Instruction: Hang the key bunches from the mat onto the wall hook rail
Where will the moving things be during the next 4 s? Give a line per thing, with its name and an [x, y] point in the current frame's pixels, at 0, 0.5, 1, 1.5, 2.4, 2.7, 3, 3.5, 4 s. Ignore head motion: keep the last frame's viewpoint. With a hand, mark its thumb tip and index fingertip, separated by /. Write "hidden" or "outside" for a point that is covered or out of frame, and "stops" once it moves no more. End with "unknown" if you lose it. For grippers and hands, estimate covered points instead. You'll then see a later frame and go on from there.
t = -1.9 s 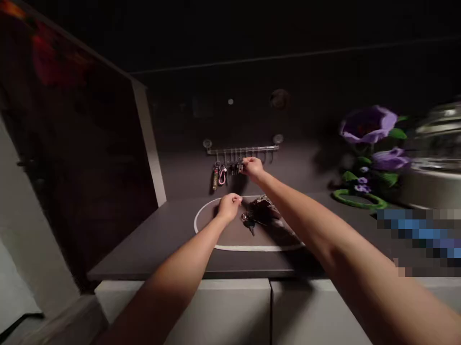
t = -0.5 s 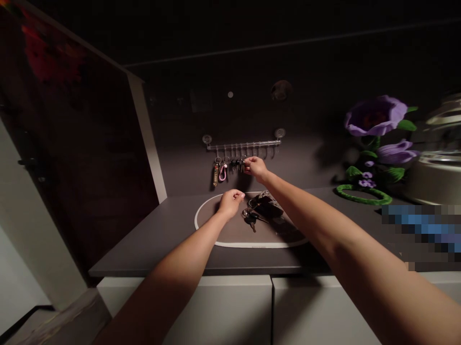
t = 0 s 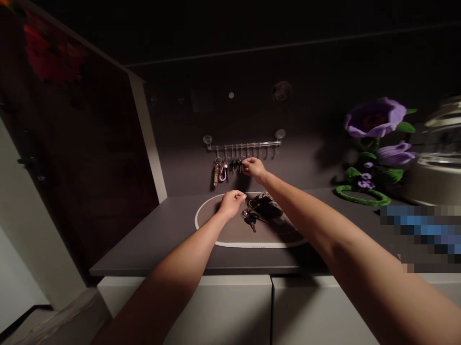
key bunch with brown fob: [251, 218] [251, 218] [251, 218] [251, 218] [252, 219] [247, 216] [240, 211] [234, 204] [242, 200]
left hand: [246, 196]/[246, 199] [247, 198]/[247, 201] [247, 198]/[246, 200] [250, 199]/[248, 201] [248, 216]/[248, 217] [243, 210]/[239, 212] [237, 205]/[232, 208] [232, 190]/[227, 192] [239, 184]/[235, 185]
right hand: [244, 163]/[244, 163] [243, 164]/[244, 164] [244, 167]/[244, 166] [245, 171]/[246, 171] [262, 187]/[261, 186] [264, 187]/[263, 185] [266, 186]/[264, 185] [267, 184]/[266, 183] [262, 183]/[259, 181]

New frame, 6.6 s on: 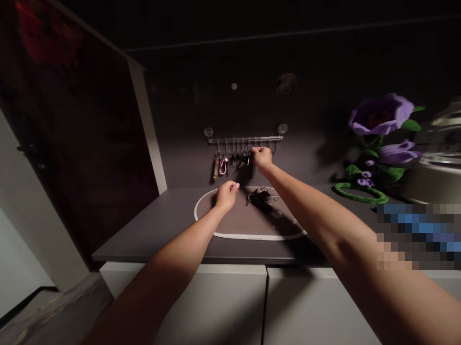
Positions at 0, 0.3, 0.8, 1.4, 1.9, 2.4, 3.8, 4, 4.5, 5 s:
dark key bunch with rings: hidden hidden hidden hidden hidden hidden [265, 193] [265, 193] [256, 195] [251, 190]
left hand: [238, 184]/[238, 190] [238, 185]/[238, 190] [238, 185]/[238, 190] [239, 186]/[240, 190] [240, 187]/[240, 190] [240, 187]/[240, 191] [240, 188]/[240, 192] [240, 187]/[239, 191] [238, 184]/[238, 187] [247, 185]/[250, 185]
right hand: [251, 145]/[250, 152] [252, 147]/[252, 153] [253, 151]/[253, 155] [252, 154]/[253, 155] [253, 156]/[252, 157] [254, 165]/[255, 165] [271, 197]/[274, 199] [267, 194]/[267, 198] [252, 189]/[255, 192] [249, 182]/[251, 187]

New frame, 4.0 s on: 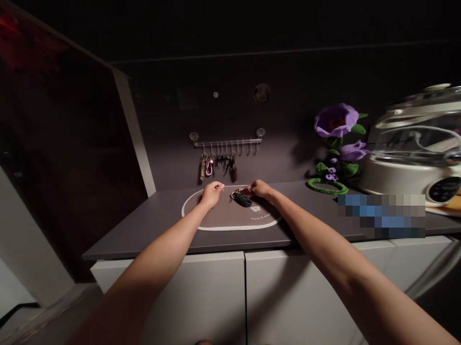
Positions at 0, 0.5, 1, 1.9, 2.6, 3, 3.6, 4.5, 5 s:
dark key bunch with rings: [247, 190] [237, 192] [232, 188] [232, 181] [227, 184] [228, 185] [235, 177] [238, 160] [238, 162]
left hand: [224, 186]/[224, 189] [222, 183]/[223, 186] [229, 183]/[232, 183] [226, 177]/[226, 178] [224, 175]/[224, 177] [226, 177]/[226, 178] [227, 181]/[226, 182] [223, 182]/[224, 186] [222, 182]/[224, 186]
right hand: [249, 191]/[250, 194] [234, 186]/[237, 189] [230, 180]/[232, 185] [236, 173]/[238, 174] [230, 183]/[230, 180] [230, 179]/[232, 180] [238, 171]/[240, 173] [240, 148]/[240, 153] [240, 151]/[240, 157]

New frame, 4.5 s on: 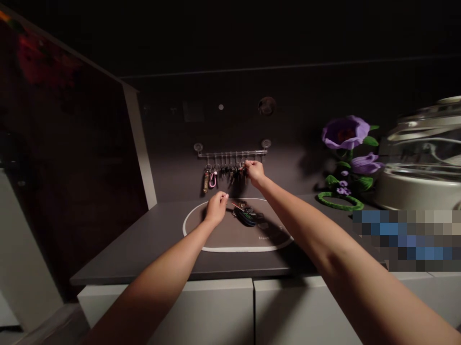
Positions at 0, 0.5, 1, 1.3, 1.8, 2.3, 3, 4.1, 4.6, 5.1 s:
small silver key ring: hidden hidden hidden hidden hidden [249, 208] [252, 208] [252, 196] [252, 174] [250, 168]
left hand: [227, 195]/[227, 200] [226, 195]/[227, 199] [226, 195]/[228, 199] [227, 195]/[230, 199] [230, 197]/[233, 200] [233, 198]/[235, 199] stops

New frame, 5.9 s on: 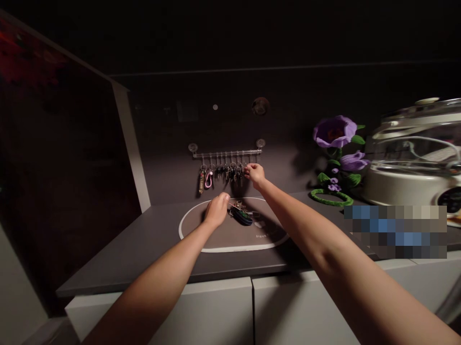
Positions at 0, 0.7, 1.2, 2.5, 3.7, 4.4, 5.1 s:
black car fob bunch with red tag: [241, 217] [241, 217] [241, 215] [243, 204] [243, 202] [234, 205] [237, 209]
right hand: [245, 166]/[246, 167] [242, 196]/[243, 197] [241, 209]/[241, 209] [248, 188]/[248, 192] [252, 182]/[252, 185] [243, 192]/[242, 192] [240, 194]/[241, 194]

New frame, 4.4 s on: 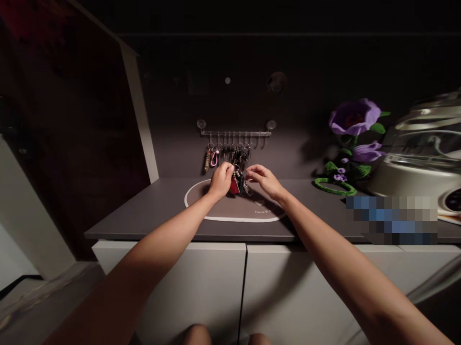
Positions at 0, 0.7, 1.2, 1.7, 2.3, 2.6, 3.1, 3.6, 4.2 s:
black car fob bunch with red tag: [238, 183] [241, 187] [254, 176] [256, 166] [257, 157] stops
left hand: [233, 166]/[233, 172] [239, 171]/[239, 175] [236, 173]/[236, 177] [235, 174]/[235, 180] [234, 173]/[234, 179] [233, 173]/[234, 179] [233, 173]/[233, 179] [232, 179]/[234, 182] [231, 186]/[233, 184]
right hand: [248, 172]/[248, 171] [245, 173]/[246, 173] [259, 157]/[260, 162] unknown

